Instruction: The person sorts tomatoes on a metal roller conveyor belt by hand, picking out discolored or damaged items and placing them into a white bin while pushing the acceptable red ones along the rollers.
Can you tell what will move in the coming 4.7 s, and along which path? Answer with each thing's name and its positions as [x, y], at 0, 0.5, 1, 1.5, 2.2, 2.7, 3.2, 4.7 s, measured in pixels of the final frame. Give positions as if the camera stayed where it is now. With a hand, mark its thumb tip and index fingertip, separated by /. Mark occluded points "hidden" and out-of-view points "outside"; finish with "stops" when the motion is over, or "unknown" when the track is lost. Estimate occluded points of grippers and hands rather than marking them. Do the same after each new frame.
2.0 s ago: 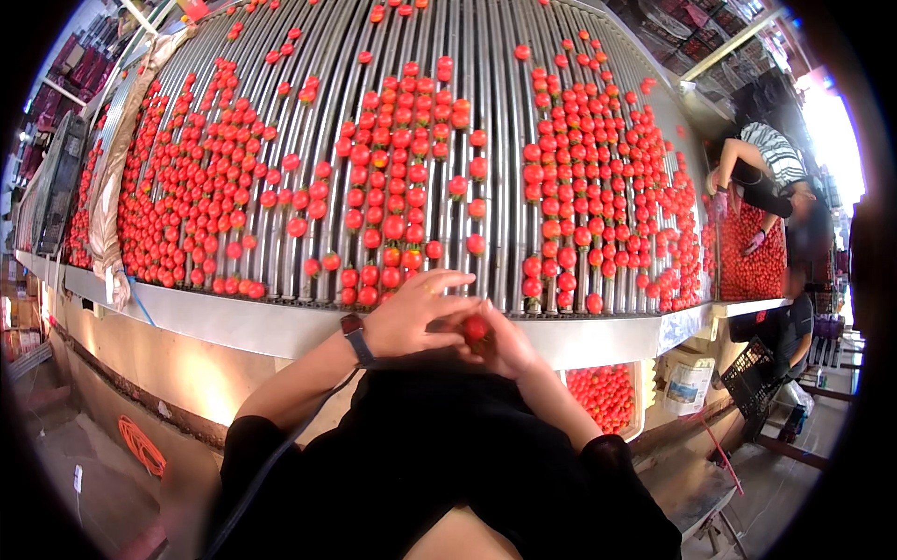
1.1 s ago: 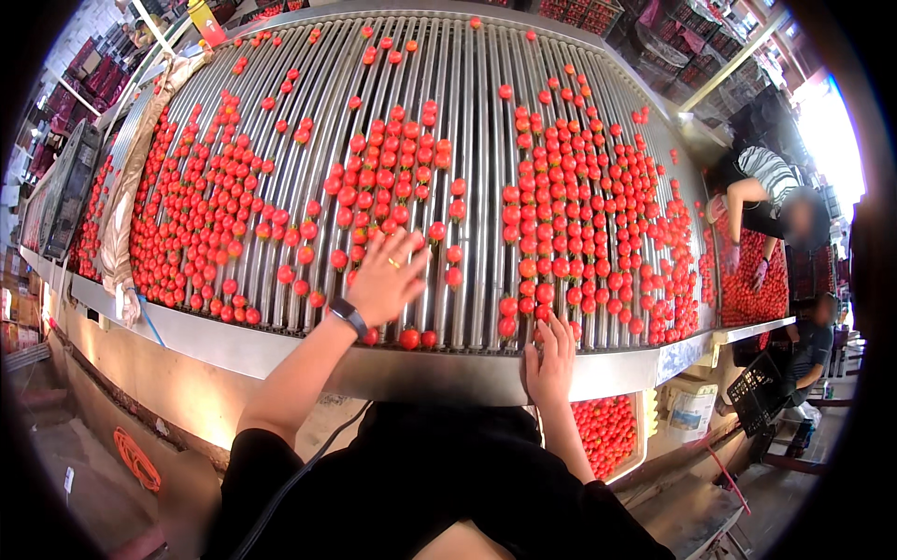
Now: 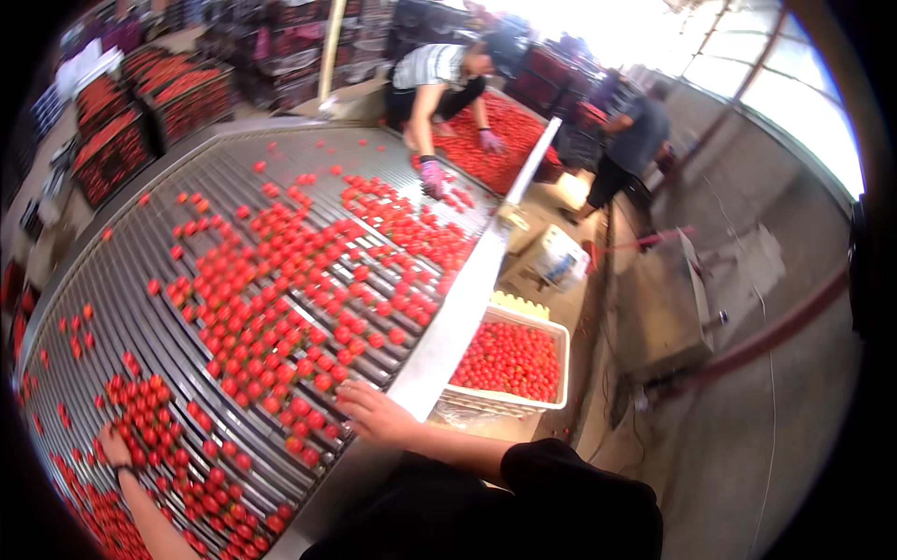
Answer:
left hand: [110, 427]/[105, 419] [136, 421]/[124, 403] [198, 443]/[178, 426] [281, 487]/[236, 480] [241, 418]/[214, 406] [255, 398]/[228, 385] [252, 384]/[231, 368] [328, 413]/[303, 389]
right hand: [351, 424]/[337, 402] [354, 414]/[344, 395] [376, 397]/[363, 383] [382, 385]/[371, 371] [393, 371]/[381, 358] [397, 366]/[387, 352] [405, 359]/[393, 345] [423, 332]/[412, 320]

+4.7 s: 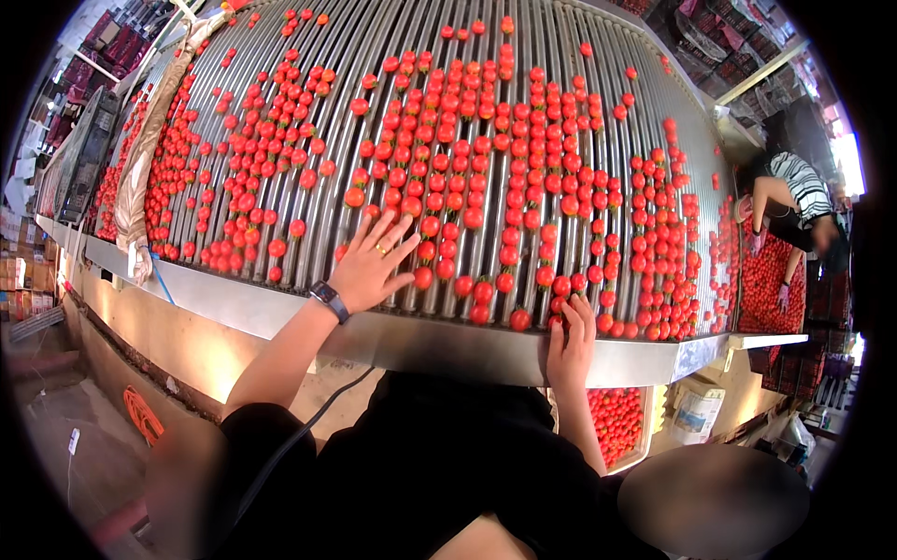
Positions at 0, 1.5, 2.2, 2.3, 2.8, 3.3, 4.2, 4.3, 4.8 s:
red tomato: hidden hidden hidden hidden hidden [490, 173] [631, 348] [641, 372] hidden
left hand: [411, 275]/[418, 236] [437, 101]/[438, 75] [491, 159]/[493, 128] [499, 179]/[503, 149] [501, 204]/[504, 179] [486, 176]/[487, 159] [637, 357]/[656, 330] [640, 347]/[656, 318] [554, 243]/[564, 216]
right hand: [558, 324]/[566, 305] [587, 331]/[596, 313] [603, 326]/[613, 309] [604, 327]/[615, 310] [612, 329]/[622, 311] [622, 329]/[634, 312] [636, 335]/[625, 318] [649, 350]/[639, 337] [698, 365]/[712, 355]

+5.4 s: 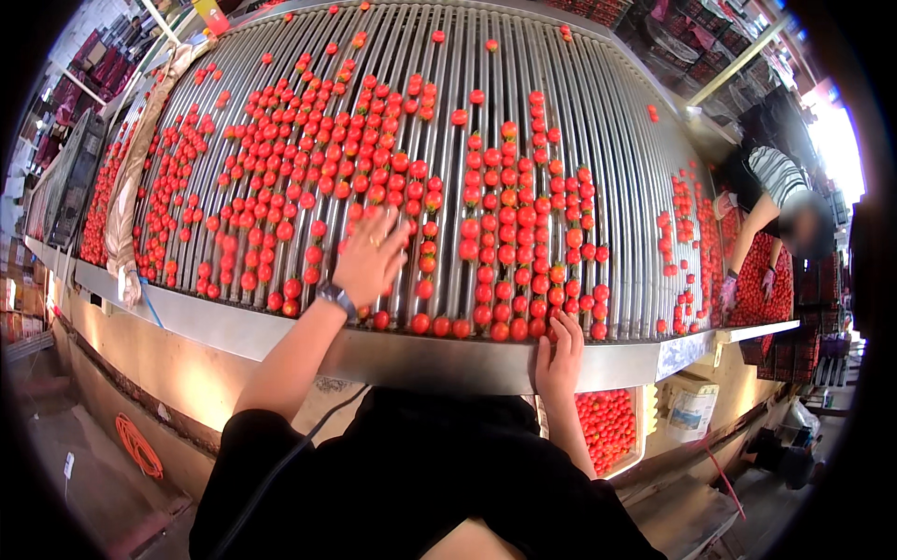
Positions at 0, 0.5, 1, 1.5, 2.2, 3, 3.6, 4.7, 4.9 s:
red tomato: hidden hidden hidden [480, 168] [570, 268] hidden hidden hidden hidden
red tomato: hidden hidden hidden hidden hidden hidden hidden [427, 322] [468, 325]
left hand: [401, 255]/[407, 225] [397, 266]/[407, 233] [475, 258]/[487, 222] [474, 169]/[487, 156] [576, 277]/[578, 266] [494, 267]/[505, 241] [440, 285]/[438, 262] [507, 319]/[509, 289] [461, 291]/[450, 261]
right hand: [546, 339]/[555, 319] [558, 339]/[566, 323] [568, 339]/[577, 323] [574, 341]/[584, 324] [597, 339]/[594, 323] [644, 350]/[652, 339] [601, 286]/[599, 269] [637, 326]/[645, 311] [639, 326]/[646, 311]

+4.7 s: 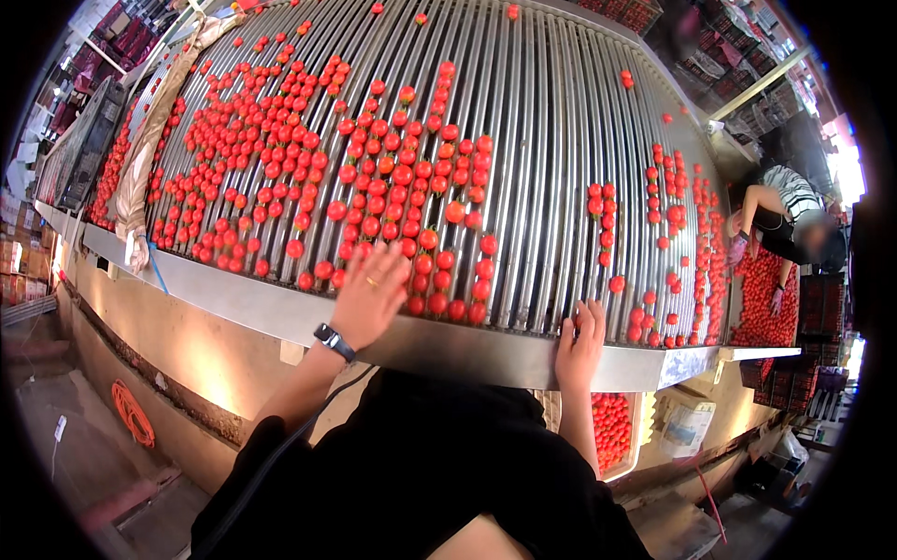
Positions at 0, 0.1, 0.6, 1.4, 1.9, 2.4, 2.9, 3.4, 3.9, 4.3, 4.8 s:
red tomato: [306, 281] [338, 287] [500, 312] hidden hidden hidden hidden hidden hidden hidden hidden
left hand: [395, 291]/[397, 258] [352, 257]/[340, 226] [489, 322]/[496, 303] [438, 270]/[447, 241] [482, 239]/[486, 205] [462, 160]/[462, 142] [485, 166]/[481, 156] [532, 266]/[544, 241] [509, 264]/[502, 225] [521, 307]/[512, 265] [449, 272]/[424, 241]
right hand: [570, 323]/[582, 306] [574, 323]/[585, 306] [574, 333]/[559, 315] [644, 360]/[660, 346] [626, 340]/[637, 325] [634, 341]/[644, 328] [631, 335]/[636, 321] [669, 389]/[662, 376] [653, 362]/[672, 344] [653, 353]/[662, 333] [670, 352]/[678, 335]

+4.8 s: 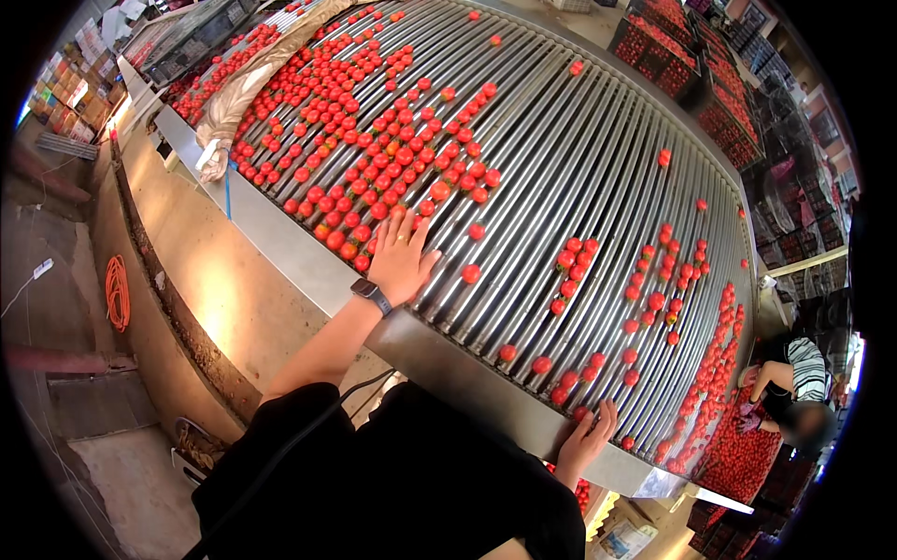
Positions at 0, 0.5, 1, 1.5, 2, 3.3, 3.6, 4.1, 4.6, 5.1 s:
left hand: [438, 256]/[431, 222] [471, 225]/[465, 192] [544, 282]/[557, 253] [586, 263]/[596, 235] [543, 342]/[564, 324] [573, 419]/[592, 417] [608, 370]/[620, 357] [626, 299]/[633, 272] [649, 272]/[636, 269] [661, 256]/[666, 237]
right hand: [592, 414]/[604, 402] [600, 421]/[608, 410] [599, 424]/[610, 413] [604, 426]/[616, 416] [609, 428]/[621, 418] [630, 521]/[627, 517] [634, 461]/[647, 455] [631, 451]/[642, 444] [633, 456]/[641, 449] [637, 458]/[643, 452]

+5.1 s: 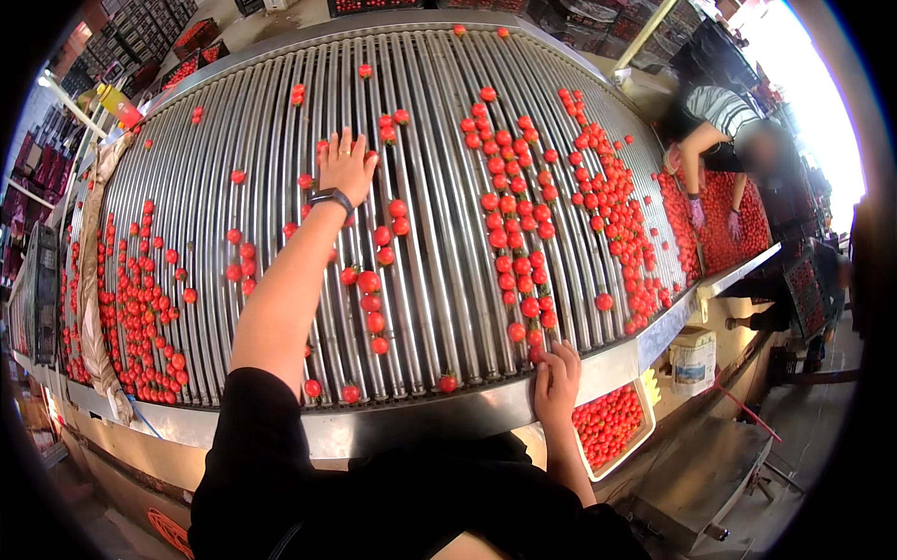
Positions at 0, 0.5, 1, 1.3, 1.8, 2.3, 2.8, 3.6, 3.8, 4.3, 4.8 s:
red tomato: hidden [376, 213] [480, 297] hidden hidden hidden hidden hidden hidden hidden hidden
left hand: [377, 161]/[368, 139] [385, 222]/[378, 198] [478, 315]/[481, 295] [519, 363]/[531, 337] [518, 336]/[532, 303] [496, 268]/[497, 234] [477, 178]/[470, 152] [474, 203]/[470, 176] [484, 236]/[485, 205] [496, 303]/[500, 270] [506, 343]/[514, 305]
right hand: [545, 366]/[546, 355] [552, 362]/[553, 353] [541, 356]/[543, 336] [600, 369]/[591, 356] [610, 354]/[624, 337] [601, 343]/[610, 328] [611, 343]/[618, 329] [623, 339]/[628, 325] [627, 336]/[632, 323] [637, 330]/[640, 319] [642, 327]/[646, 316]

